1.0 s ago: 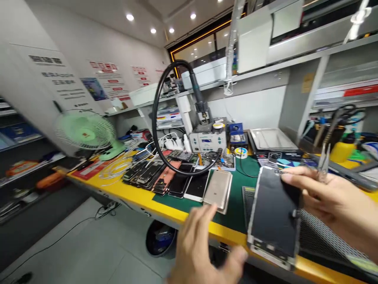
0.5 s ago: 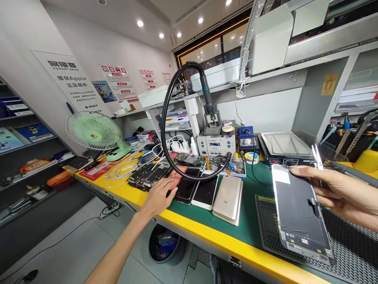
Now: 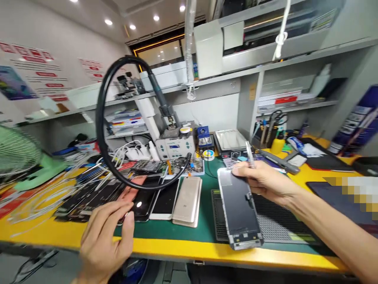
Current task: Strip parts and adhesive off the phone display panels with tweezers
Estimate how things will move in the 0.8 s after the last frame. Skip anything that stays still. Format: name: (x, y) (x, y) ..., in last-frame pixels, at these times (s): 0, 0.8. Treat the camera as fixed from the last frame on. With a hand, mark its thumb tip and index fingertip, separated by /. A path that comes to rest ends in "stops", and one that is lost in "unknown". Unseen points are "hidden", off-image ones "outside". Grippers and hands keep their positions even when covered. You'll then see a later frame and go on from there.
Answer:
black phone display panel: (235, 198) (224, 194)
left hand: (137, 210)/(139, 202) (210, 164)/(243, 186)

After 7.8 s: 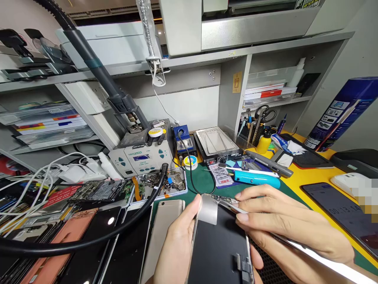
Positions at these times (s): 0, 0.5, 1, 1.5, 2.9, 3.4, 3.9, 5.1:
black phone display panel: hidden hidden (224, 252) (217, 230) (214, 230) (212, 244) (210, 259) (218, 223)
perforated metal tweezers: (295, 245) (288, 245) (317, 273) (300, 204) (311, 261) outside outside (322, 233)
right hand: (250, 225)/(235, 223) (252, 225)/(239, 229) (277, 242)/(285, 265) (270, 194)/(273, 199) (271, 254)/(280, 258) unknown

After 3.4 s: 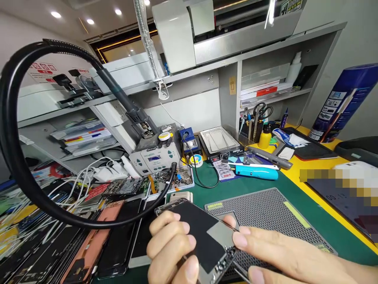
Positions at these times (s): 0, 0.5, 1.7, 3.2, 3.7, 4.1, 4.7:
black phone display panel: (207, 213) (205, 221) (212, 201) (222, 213) (225, 218) (220, 216) (210, 211)
perforated metal tweezers: (256, 233) (246, 256) (283, 201) (277, 189) (230, 171) (232, 170) (225, 171)

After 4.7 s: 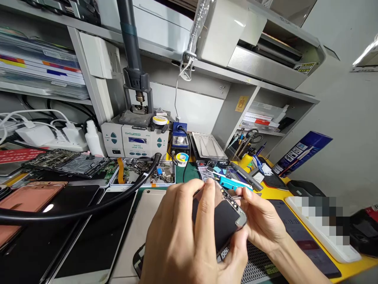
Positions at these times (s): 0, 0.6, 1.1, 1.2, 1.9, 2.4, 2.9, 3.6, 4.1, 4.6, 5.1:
black phone display panel: (222, 224) (212, 216) (210, 218) (209, 217) (207, 229) (209, 241) (214, 242) (218, 243) (218, 244) (222, 244) (222, 243)
perforated metal tweezers: (232, 181) (245, 196) (268, 198) (274, 203) (268, 204) (259, 194) (273, 217) (271, 233) (270, 241) (270, 237) (267, 236)
left hand: (225, 217)/(216, 184) (215, 216)/(207, 182) (212, 212)/(204, 181) (214, 211)/(204, 181) (204, 203)/(196, 181) (211, 195)/(210, 189) (212, 196)/(208, 195) (214, 199)/(209, 199) (214, 201)/(208, 197) (219, 202)/(209, 214) (219, 202)/(212, 212)
right hand: (242, 190)/(238, 192) (241, 190)/(236, 190) (253, 195)/(249, 191) (254, 200)/(253, 194) (238, 195)/(235, 193) (238, 189)/(234, 188) (235, 203)/(235, 200) (234, 216)/(233, 207) (237, 223)/(236, 210) stops

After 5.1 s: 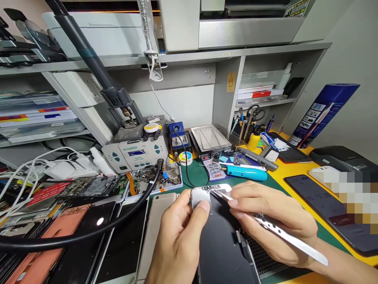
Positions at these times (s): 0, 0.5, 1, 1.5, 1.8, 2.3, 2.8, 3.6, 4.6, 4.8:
black phone display panel: (222, 241) (220, 245) (214, 249) (205, 259) (204, 259) (205, 261) (207, 263) (207, 259) (206, 252) (206, 250)
perforated metal tweezers: (270, 227) (270, 227) (269, 230) (270, 223) (269, 220) (271, 225) (274, 230) (269, 229) (266, 232) (258, 234)
left hand: (214, 199)/(211, 210) (209, 199)/(208, 208) (201, 201)/(197, 216) (203, 204)/(199, 215) (203, 201)/(200, 213) (202, 202)/(197, 209) (205, 205)/(194, 221) (201, 204)/(199, 209) (197, 199)/(192, 214) (195, 196)/(189, 215)
right hand: (239, 214)/(230, 208) (239, 217)/(229, 213) (238, 218)/(230, 217) (235, 213)/(226, 215) (234, 213)/(227, 214) (235, 216)/(226, 218) (238, 219)/(228, 222) (237, 221)/(226, 220) (242, 225)/(232, 217) (242, 227)/(233, 222)

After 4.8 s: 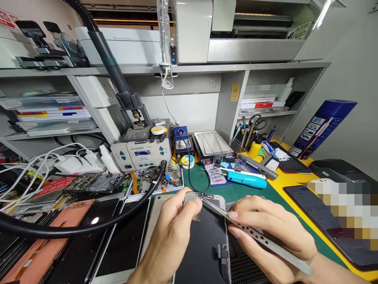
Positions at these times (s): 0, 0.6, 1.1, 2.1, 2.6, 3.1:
black phone display panel: (206, 247) (204, 236) (208, 225) (211, 226) (218, 230) (222, 233)
perforated metal tweezers: (255, 234) (256, 230) (278, 230) (270, 229) (270, 226) (269, 222)
left hand: (197, 197)/(191, 214) (207, 195)/(206, 196) (202, 190)/(213, 190) (189, 184)/(226, 195) (188, 186)/(209, 176) (188, 185)/(210, 175)
right hand: (240, 228)/(232, 221) (240, 222)/(233, 214) (254, 213)/(252, 208) (247, 209)/(240, 206) (247, 211)/(241, 207) (244, 208)/(238, 206)

